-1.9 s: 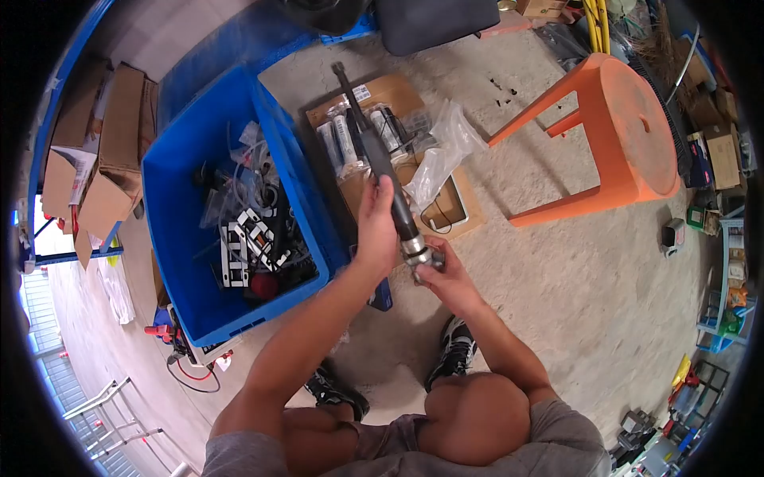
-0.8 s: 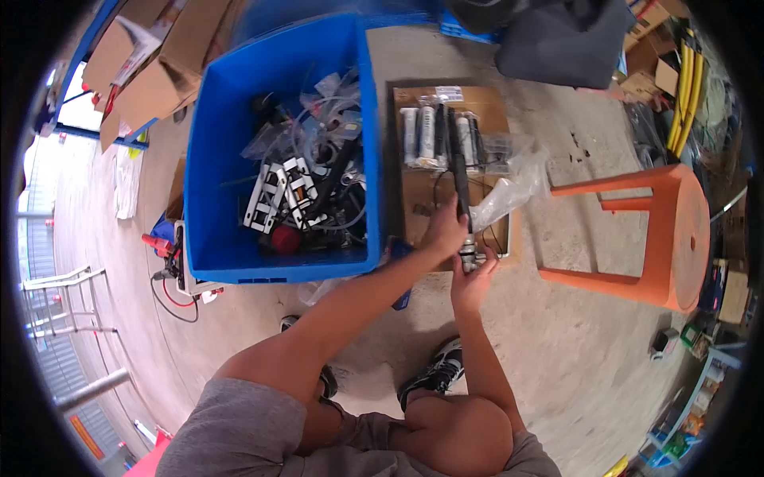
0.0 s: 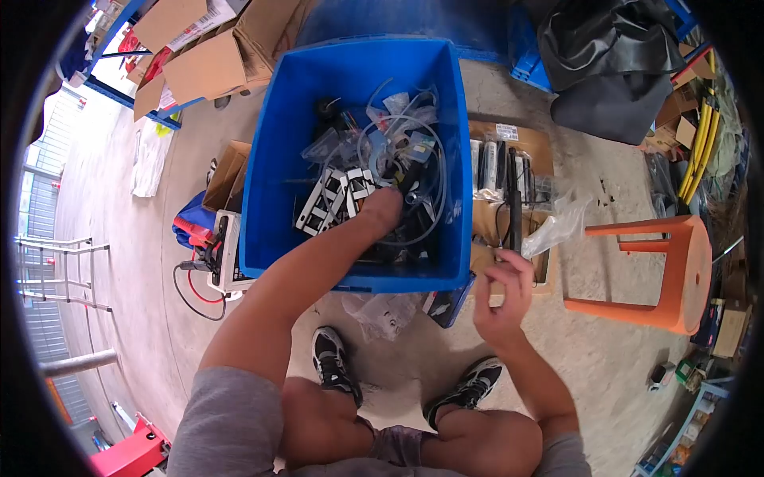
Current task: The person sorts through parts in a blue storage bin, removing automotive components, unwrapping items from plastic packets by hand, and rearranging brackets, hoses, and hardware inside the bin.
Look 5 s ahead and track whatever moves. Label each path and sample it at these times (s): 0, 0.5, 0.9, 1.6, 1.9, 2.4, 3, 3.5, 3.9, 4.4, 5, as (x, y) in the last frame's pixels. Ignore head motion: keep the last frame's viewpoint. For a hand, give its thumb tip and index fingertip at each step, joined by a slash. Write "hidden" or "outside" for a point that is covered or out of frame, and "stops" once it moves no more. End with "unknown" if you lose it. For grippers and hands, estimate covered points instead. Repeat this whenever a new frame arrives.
curved black rubber hose: (406, 185) (391, 175) (421, 148) (422, 122) (426, 143) (452, 145) (543, 202) (545, 218) stops
red cylindrical cap: (343, 247) (343, 247) (343, 247) (343, 247) (343, 247) (343, 247) (343, 247) (343, 247) (345, 245) (349, 241) (437, 182)
round black part with shaft: hidden hidden hidden hidden hidden hidden hidden hidden hidden (325, 243) (384, 182)
left hand: (399, 211)/(392, 202) (377, 202)/(379, 210) (423, 261)/(404, 241) (435, 188)/(424, 162) (438, 188)/(432, 172) (445, 199)/(444, 160) (368, 252)/(357, 250) (302, 242)/(299, 237) (347, 243)/(338, 235) (343, 235)/(335, 250) (373, 210)/(372, 162)
right hand: (476, 273)/(478, 263) (396, 193)/(397, 203) (430, 186)/(420, 174) (433, 195)/(429, 170) (455, 197)/(449, 182) (470, 194)/(461, 183) (548, 240)/(550, 234) (496, 201)/(499, 186) (360, 228)/(357, 221) (352, 259)/(350, 235) (438, 172)/(425, 167)

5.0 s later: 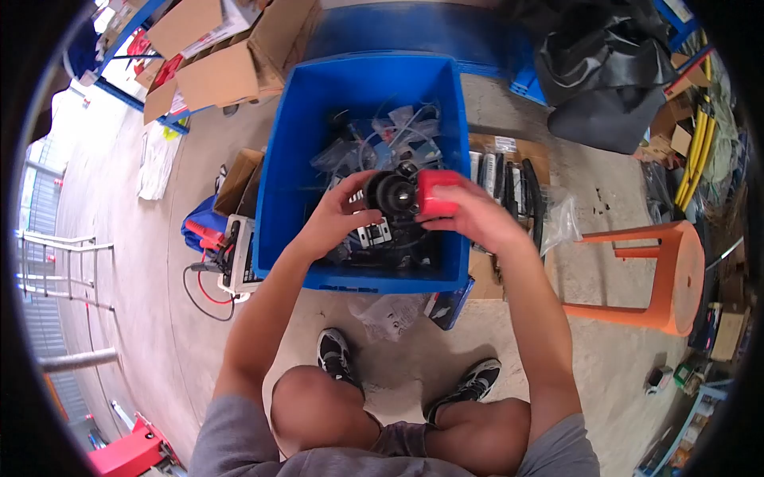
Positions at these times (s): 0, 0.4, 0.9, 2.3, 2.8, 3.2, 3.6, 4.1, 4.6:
red cylindrical cap: (438, 193) (524, 204) (478, 231) (491, 228) (495, 215) (449, 309) (386, 313) (389, 315) (394, 312)
round black part with shaft: (392, 193) (418, 188) (520, 198) (488, 259) (486, 265) stops
clear printed plastic bag: (386, 315) (386, 315) (386, 315) (386, 315) (386, 315) (395, 322) (354, 325) (355, 316) (362, 319)
left hand: (380, 218)/(379, 175) (405, 209)/(411, 184) (490, 179)/(509, 191) (356, 211)/(349, 203) (337, 307)/(345, 311) (383, 331)/(386, 314) (374, 298)/(370, 283) (375, 346)/(388, 329) (355, 278)/(351, 273)
right hand: (440, 185)/(428, 180) (518, 212)/(534, 190) (476, 243)/(487, 212) (496, 261)/(501, 250) (495, 218)/(511, 208) (444, 318)/(463, 296) (389, 327)/(389, 302) (393, 331)/(386, 308) (393, 332)/(390, 316)

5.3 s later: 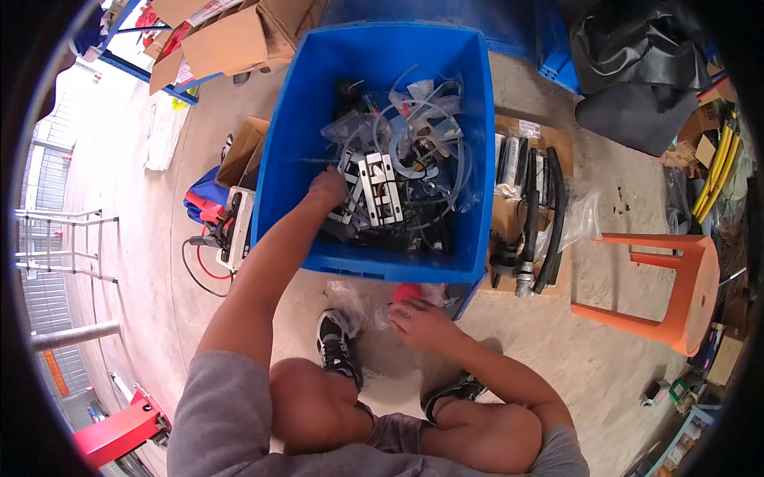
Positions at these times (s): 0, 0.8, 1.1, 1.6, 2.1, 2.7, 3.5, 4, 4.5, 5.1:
flat hook wrench with blue handle: (400, 165) (400, 165) (400, 165) (400, 165) (389, 143) (379, 124) (381, 131) (552, 177) (527, 188) (532, 164)
silver slotted metal bracket: (347, 188) (349, 203) (349, 206) (348, 215) stops
left hand: (337, 190)/(329, 185) (336, 210)/(337, 212) (347, 211)/(353, 205) (355, 172)/(354, 169) (369, 138)/(364, 138) (346, 110)/(356, 113) (334, 105)/(335, 101) (543, 99)/(550, 88) (397, 143)/(399, 140) (411, 121)/(404, 118)
right hand: (399, 324)/(396, 314) (377, 198)/(402, 179) (383, 202)/(388, 195) (388, 202)/(392, 200) (381, 154)/(398, 163) (393, 110)/(400, 120) (408, 154)/(418, 129) (533, 215)/(554, 199) (511, 211)/(532, 203) (526, 189)/(537, 179)

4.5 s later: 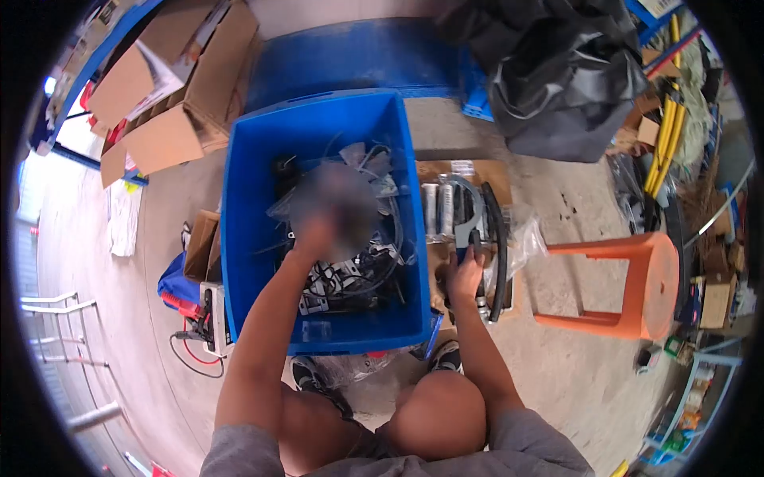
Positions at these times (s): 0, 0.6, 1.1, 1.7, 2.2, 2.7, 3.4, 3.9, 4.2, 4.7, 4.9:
slim silver hook wrench: hidden hidden hidden (346, 252) (326, 255) (401, 197) (475, 220) (464, 211) stops
bubble wrap pouch with red print: (341, 175) (341, 175) (341, 175) (341, 175) (341, 175) (341, 175) (341, 175) (363, 161) (349, 178) (342, 225) (348, 211)
left hand: (337, 220)/(338, 215) (348, 185)/(341, 184) (319, 209)/(324, 211) (311, 233)/(315, 213) (275, 210)/(300, 204) (405, 161)/(405, 131) (370, 220)/(369, 212) (356, 171)/(351, 163) (341, 199)/(342, 188) (349, 171)/(350, 160) (351, 163)/(354, 154)
right hand: (454, 256)/(473, 243) (459, 248)/(468, 236) (339, 206)/(342, 209) (337, 239)/(337, 251) (350, 267)/(351, 278) (408, 247)/(414, 232) (461, 239)/(467, 239) (448, 228)/(449, 217) (366, 198)/(374, 186) (366, 242)/(365, 237) (368, 230)/(370, 225)

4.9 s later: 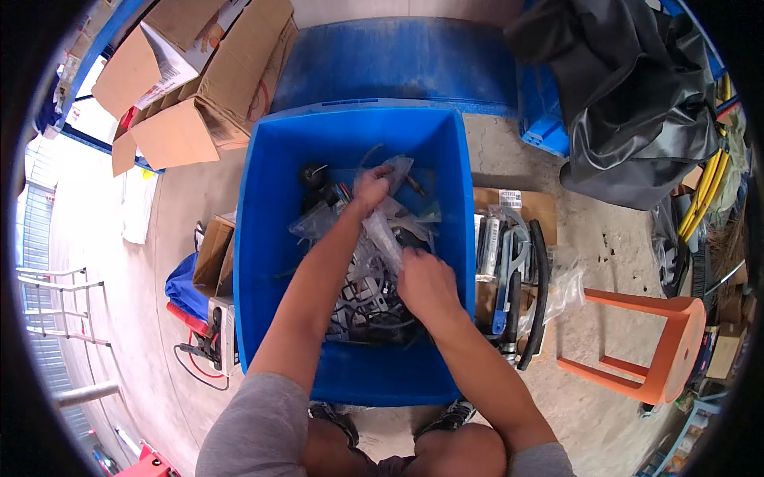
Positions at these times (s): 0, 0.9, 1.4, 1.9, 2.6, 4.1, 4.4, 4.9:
bubble wrap pouch with red print: (384, 242) (442, 220) (431, 223) (416, 229) (416, 227) (363, 469) (376, 448) (346, 324)
bubble wrap pouch with red print: (394, 174) (413, 273) (406, 272) (399, 280) (404, 278) outside (325, 430) (318, 347)
small clear plastic packet: (313, 222) (327, 235) (319, 221) (326, 210) (323, 219) (313, 223) stops
left hand: (390, 181)/(393, 170) (315, 219)/(322, 204) (360, 256)/(350, 250) (322, 226)/(333, 223) (311, 218)/(309, 217) (327, 459)/(339, 445) (363, 445)/(378, 432) (347, 319)/(355, 292)
right hand: (407, 271)/(410, 265) (441, 227)/(471, 196) (427, 235)/(439, 225) (412, 243)/(417, 230) (419, 235)/(435, 216) (399, 420)/(395, 386) (430, 361)/(430, 350) (409, 341)/(406, 326)

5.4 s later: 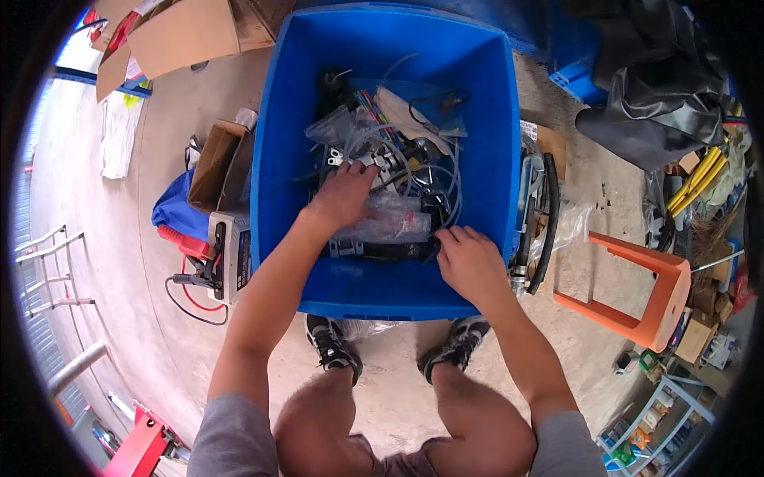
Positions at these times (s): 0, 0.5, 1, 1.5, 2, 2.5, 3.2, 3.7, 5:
clear printed plastic bag: (372, 328) (372, 328) (372, 328) (371, 327) (367, 329) (379, 410) stops
bubble wrap pouch with red print: (388, 221) (388, 221) (388, 221) (388, 221) (389, 223) (423, 248) (380, 322) (360, 317) hidden
bubble wrap pouch with red print: hidden hidden hidden hidden hidden (401, 389) (401, 389) (401, 389) (380, 357)
left hand: (371, 209)/(374, 166) (361, 209)/(353, 204) (374, 366)/(371, 354) (365, 335)/(350, 329) (362, 243)/(352, 226) (381, 267)/(383, 249) (358, 318)/(361, 303) (378, 330)/(374, 312) (346, 332)/(343, 323)
right hand: (448, 249)/(444, 233) (443, 241)/(446, 233) (436, 375)/(438, 373) (402, 316)/(408, 308) (397, 332)/(399, 322) (441, 350)/(445, 347) (414, 331)/(423, 319) (390, 337)/(386, 322) (417, 338)/(427, 332)

